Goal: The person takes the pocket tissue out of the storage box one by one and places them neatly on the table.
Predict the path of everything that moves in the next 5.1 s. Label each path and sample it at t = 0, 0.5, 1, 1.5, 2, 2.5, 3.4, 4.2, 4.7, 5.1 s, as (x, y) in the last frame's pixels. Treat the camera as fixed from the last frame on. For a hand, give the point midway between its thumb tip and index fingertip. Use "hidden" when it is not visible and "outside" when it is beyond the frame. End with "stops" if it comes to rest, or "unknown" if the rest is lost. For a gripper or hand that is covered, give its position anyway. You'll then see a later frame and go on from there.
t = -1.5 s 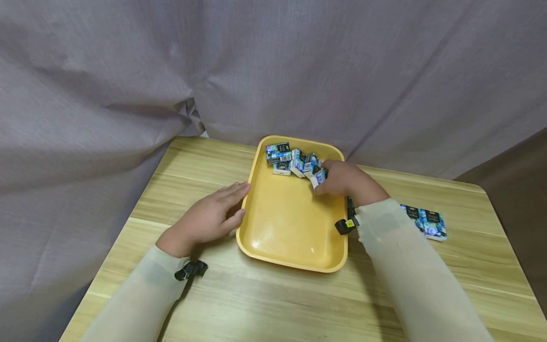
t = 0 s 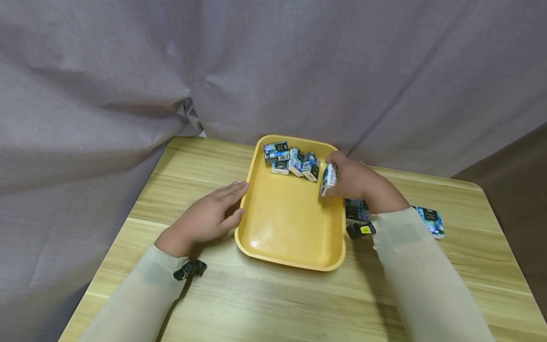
blue floral pocket tissue pack: (330, 179) (334, 180) (339, 187) (345, 193) (358, 207) (360, 221) (357, 235) (356, 239) stops
right hand: (333, 177) (336, 180) (343, 186) (349, 195) (362, 207) (365, 221) (361, 235) stops

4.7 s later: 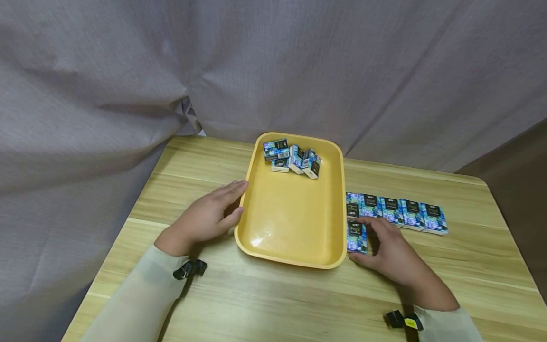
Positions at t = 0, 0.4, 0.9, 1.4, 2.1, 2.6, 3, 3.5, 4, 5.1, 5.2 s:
right hand: (360, 235) (362, 235) (367, 228) (364, 216) (350, 197) (338, 185) (335, 176) (328, 168) (321, 163) stops

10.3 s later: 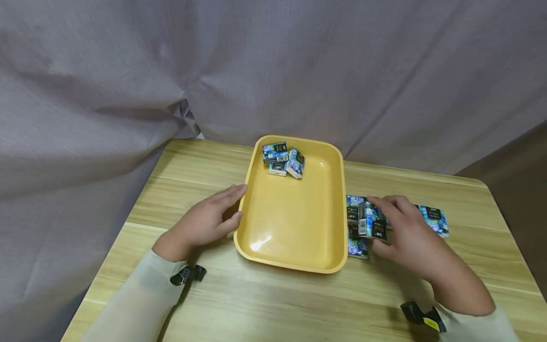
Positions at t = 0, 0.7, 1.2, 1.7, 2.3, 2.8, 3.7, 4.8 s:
blue floral pocket tissue pack: (373, 221) (382, 239) (381, 243) (379, 244) (379, 244) (378, 244) hidden hidden
right hand: (378, 218) (386, 232) (384, 237) (382, 240) (382, 240) (382, 239) (357, 213) (323, 182)

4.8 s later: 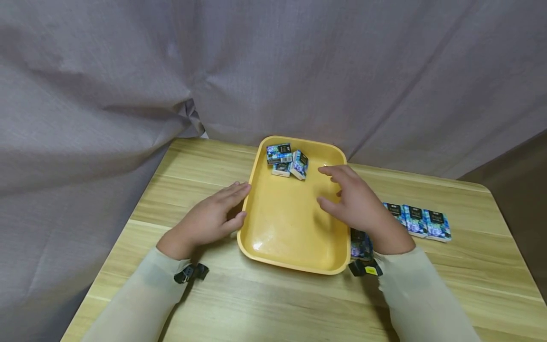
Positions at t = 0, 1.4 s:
right hand: (327, 184) (311, 162)

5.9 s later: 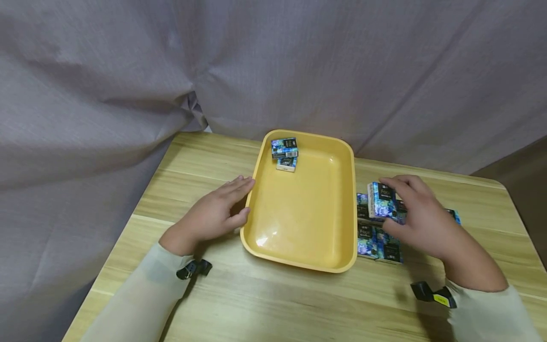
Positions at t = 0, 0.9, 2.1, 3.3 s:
blue floral pocket tissue pack: (385, 201) (410, 238) (413, 249) (413, 250)
right hand: (391, 198) (415, 238) (416, 248) (415, 248)

